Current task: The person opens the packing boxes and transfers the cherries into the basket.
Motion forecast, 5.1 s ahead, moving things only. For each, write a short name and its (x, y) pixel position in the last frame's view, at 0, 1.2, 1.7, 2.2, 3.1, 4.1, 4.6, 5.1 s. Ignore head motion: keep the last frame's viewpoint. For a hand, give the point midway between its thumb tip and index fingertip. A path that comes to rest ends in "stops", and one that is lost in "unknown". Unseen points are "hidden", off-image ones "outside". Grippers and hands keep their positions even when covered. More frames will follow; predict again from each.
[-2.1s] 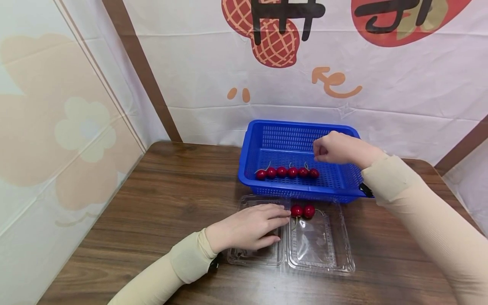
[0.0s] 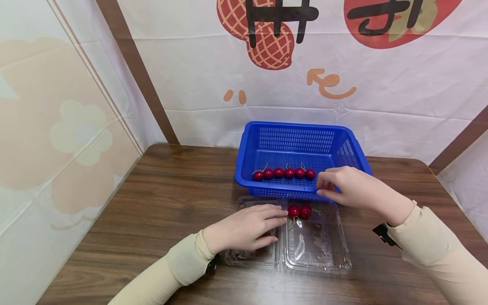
right hand: (308, 192) (298, 211) (295, 212) (295, 217) (295, 220) (296, 218) (299, 216) (300, 213)

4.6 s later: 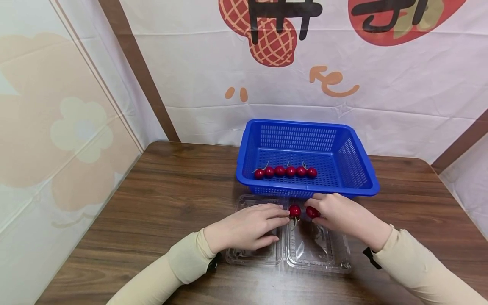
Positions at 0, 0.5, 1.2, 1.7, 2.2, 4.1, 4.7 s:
red cherry with stem: (312, 212) (315, 208) (316, 201) (316, 195) (320, 186) (317, 158) (314, 156)
right hand: (300, 215) (302, 212) (301, 203) (300, 197) (305, 190) (305, 162) (304, 159)

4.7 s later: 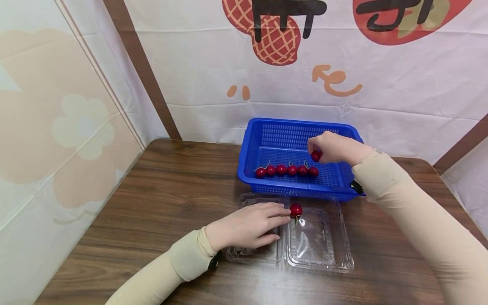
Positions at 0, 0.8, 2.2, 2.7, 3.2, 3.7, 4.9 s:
red cherry with stem: (316, 156) (315, 157) (321, 165) (320, 170) (320, 172) stops
right hand: (306, 159) (305, 159) (312, 166) (313, 170) stops

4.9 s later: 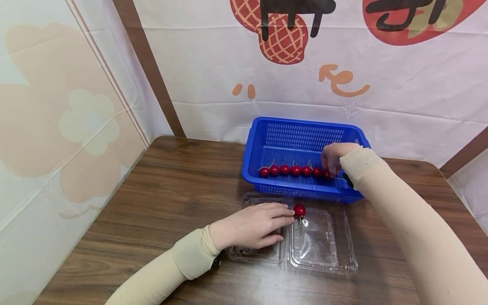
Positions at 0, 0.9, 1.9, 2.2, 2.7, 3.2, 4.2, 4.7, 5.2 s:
right hand: (319, 172) (318, 161) (316, 168) (316, 172) (313, 180) (311, 188) (306, 205) (299, 210) (297, 211)

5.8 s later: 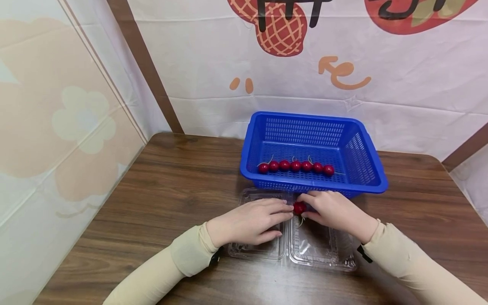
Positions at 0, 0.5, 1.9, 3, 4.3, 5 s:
red cherry with stem: (300, 208) (304, 212) (306, 212) (318, 206) (329, 189) (331, 178)
right hand: (290, 208) (291, 213) (292, 213) (304, 208) (315, 192) (316, 181)

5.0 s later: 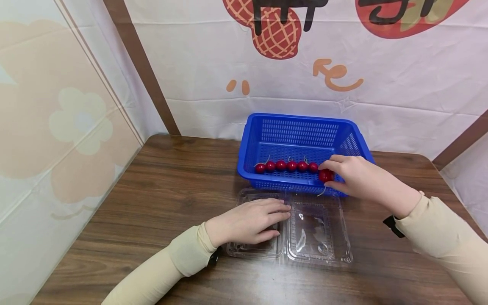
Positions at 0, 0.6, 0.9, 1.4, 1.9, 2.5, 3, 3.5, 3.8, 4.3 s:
red cherry with stem: (326, 176) (325, 165) (322, 160) (318, 154) (317, 150) (320, 150) (324, 153) (330, 158) (333, 160) (335, 163)
right hand: (312, 179) (310, 168) (307, 164) (305, 158) (305, 154) (309, 153) (314, 156) (320, 159) (322, 161) (324, 165)

